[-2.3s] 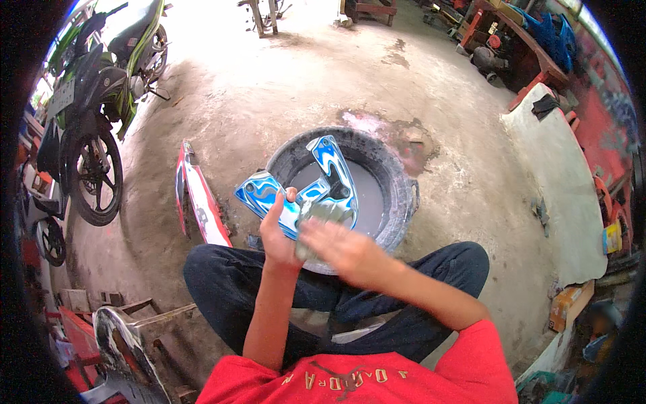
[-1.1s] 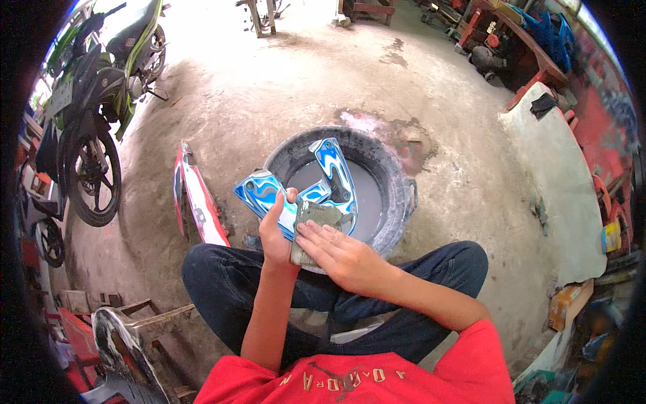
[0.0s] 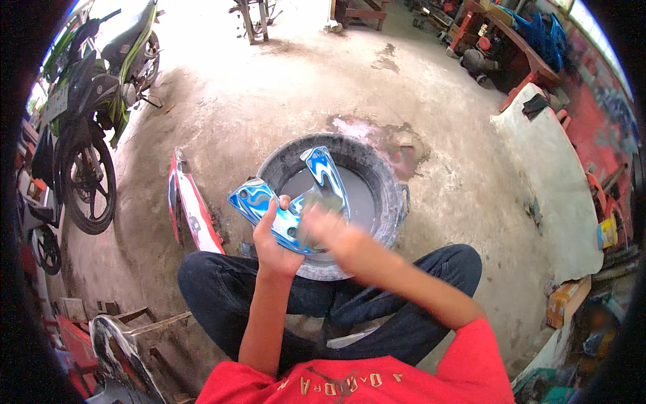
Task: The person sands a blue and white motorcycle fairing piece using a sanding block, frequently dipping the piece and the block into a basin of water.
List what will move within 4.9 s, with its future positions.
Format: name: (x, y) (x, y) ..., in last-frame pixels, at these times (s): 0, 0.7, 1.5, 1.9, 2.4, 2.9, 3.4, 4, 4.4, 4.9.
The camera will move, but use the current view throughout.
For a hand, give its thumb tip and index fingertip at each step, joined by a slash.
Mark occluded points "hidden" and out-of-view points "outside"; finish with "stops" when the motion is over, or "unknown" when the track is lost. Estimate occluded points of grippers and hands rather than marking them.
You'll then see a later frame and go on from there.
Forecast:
gray-green sanding block: (319, 214) (309, 232) (322, 211) (321, 219) (305, 238) (331, 194) (343, 186) (340, 192) (331, 202) (350, 183)
left hand: (263, 200)/(276, 202) (272, 199)/(284, 203) (274, 198)/(285, 204) (273, 198)/(286, 203) (269, 201)/(283, 205) (273, 198)/(287, 202) (278, 199)/(289, 201) (275, 200)/(288, 202) (276, 200)/(287, 203) (272, 203)/(283, 200)
right hand: (328, 242)/(307, 221) (329, 243)/(308, 221) (331, 242)/(311, 221) (329, 239)/(312, 216) (322, 252)/(304, 231) (330, 232)/(315, 208) (341, 219)/(330, 194) (335, 227)/(322, 203) (333, 230)/(314, 209) (352, 209)/(339, 189)

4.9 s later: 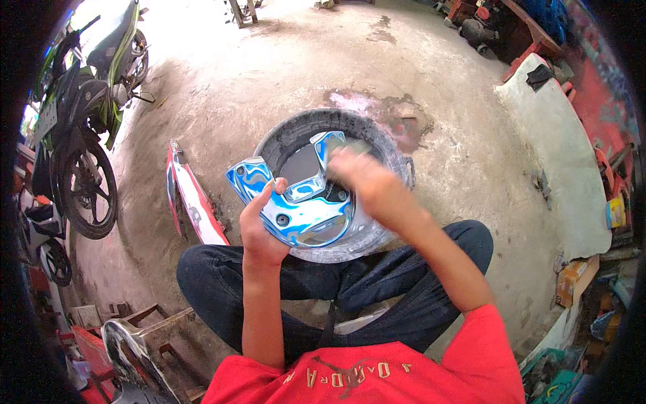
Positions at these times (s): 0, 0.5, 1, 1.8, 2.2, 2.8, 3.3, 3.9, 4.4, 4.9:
blue and white fairing piece: (298, 208) (302, 200) (288, 180) (284, 184) (284, 182) (293, 182) (289, 182) (286, 180) (292, 181) (294, 186)
gray-green sanding block: (344, 160) (356, 170) (348, 167) (354, 197) (323, 137) (301, 189) (304, 191) (294, 200) (338, 161) (358, 156)
left hand: (262, 188)/(273, 185) (265, 187)/(283, 173) (281, 181)/(275, 169) (273, 187)/(272, 178) (275, 179)/(277, 168) (278, 181)/(287, 171) (274, 182)/(282, 172) (263, 180)/(270, 169) (264, 175)/(273, 164) (292, 182)/(291, 177)
right hand: (349, 188)/(333, 168) (356, 150)/(352, 151) (357, 157)/(348, 161) (349, 199)/(352, 197) (331, 147)/(325, 134) (329, 190)/(302, 173) (330, 197)/(309, 179) (318, 210)/(296, 191) (339, 185)/(319, 160) (359, 154)/(355, 151)

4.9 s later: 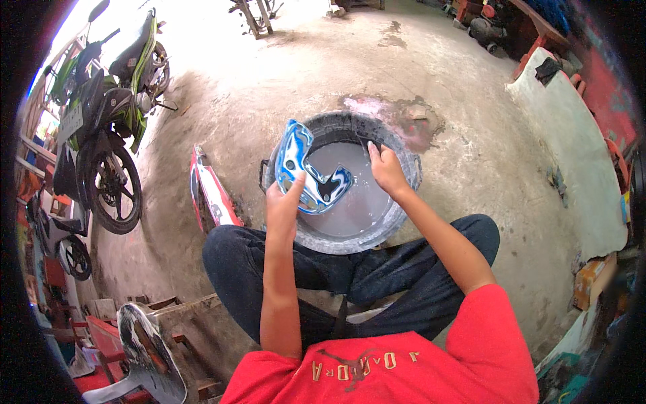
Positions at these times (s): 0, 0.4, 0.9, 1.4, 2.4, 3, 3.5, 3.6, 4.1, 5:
blue and white fairing piece: (306, 179) (317, 183) (314, 202) (321, 186) (321, 191) (322, 184) (322, 192) (320, 187) (326, 193) (326, 189)
gray-green sanding block: (366, 154) (311, 159) (308, 167) (318, 155) (308, 183) (302, 192) (334, 143) (306, 191) (336, 140) (338, 139)
left hand: (304, 175)/(304, 172) (316, 187)/(317, 180) (308, 199)/(301, 180) (312, 192)/(318, 177) (282, 190)/(311, 175) (284, 191)/(318, 174) (283, 188)/(318, 170) (283, 188)/(316, 172) (286, 186)/(318, 171) (288, 186)/(322, 170)
right hand: (367, 152)/(364, 149) (328, 178)/(308, 152) (327, 185)/(306, 163) (326, 179)/(310, 155) (328, 201)/(306, 177) (323, 200)/(305, 178) (335, 178)/(325, 152) (328, 201)/(311, 178) (336, 178)/(323, 154) (341, 175)/(325, 148)

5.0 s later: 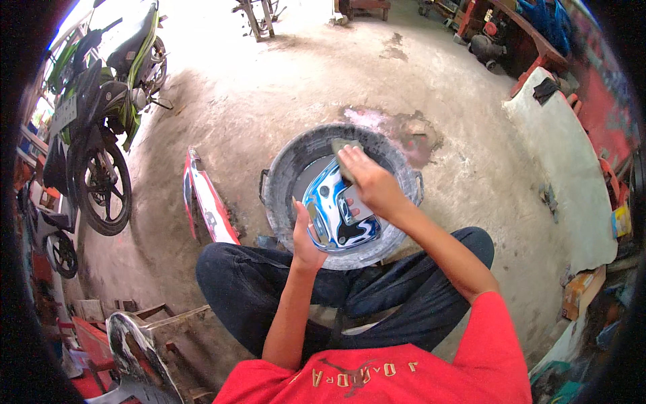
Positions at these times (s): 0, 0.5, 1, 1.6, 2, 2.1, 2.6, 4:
gray-green sanding block: (345, 156) (325, 183) (319, 198) (317, 190) (315, 198) (342, 155) (305, 205) (341, 156)
right hand: (346, 192)/(331, 164) (343, 200)/(324, 177) (336, 214)/(318, 194) (337, 212)/(318, 188) (336, 212)/(319, 188) (344, 189)/(331, 164) (333, 213)/(314, 194) (346, 194)/(333, 167)

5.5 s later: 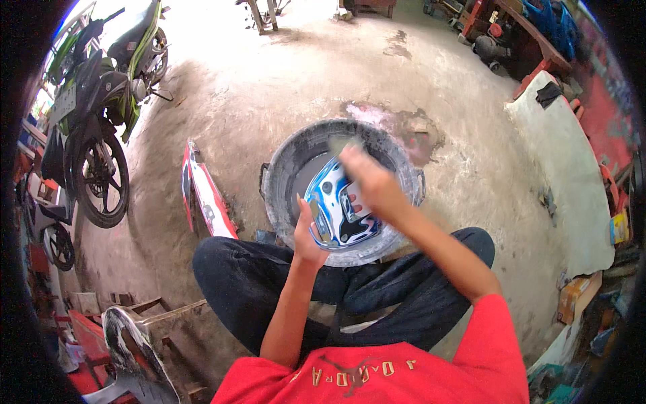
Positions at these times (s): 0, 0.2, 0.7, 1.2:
gray-green sanding block: (345, 150) (352, 144) (316, 198) (349, 143)
left hand: (299, 196)/(333, 179) (297, 198)/(335, 180) (293, 200)/(317, 182) (300, 200)/(330, 182)
right hand: (352, 180)/(343, 152) (352, 186)/(342, 154) (340, 207)/(322, 184) (353, 186)/(342, 156)

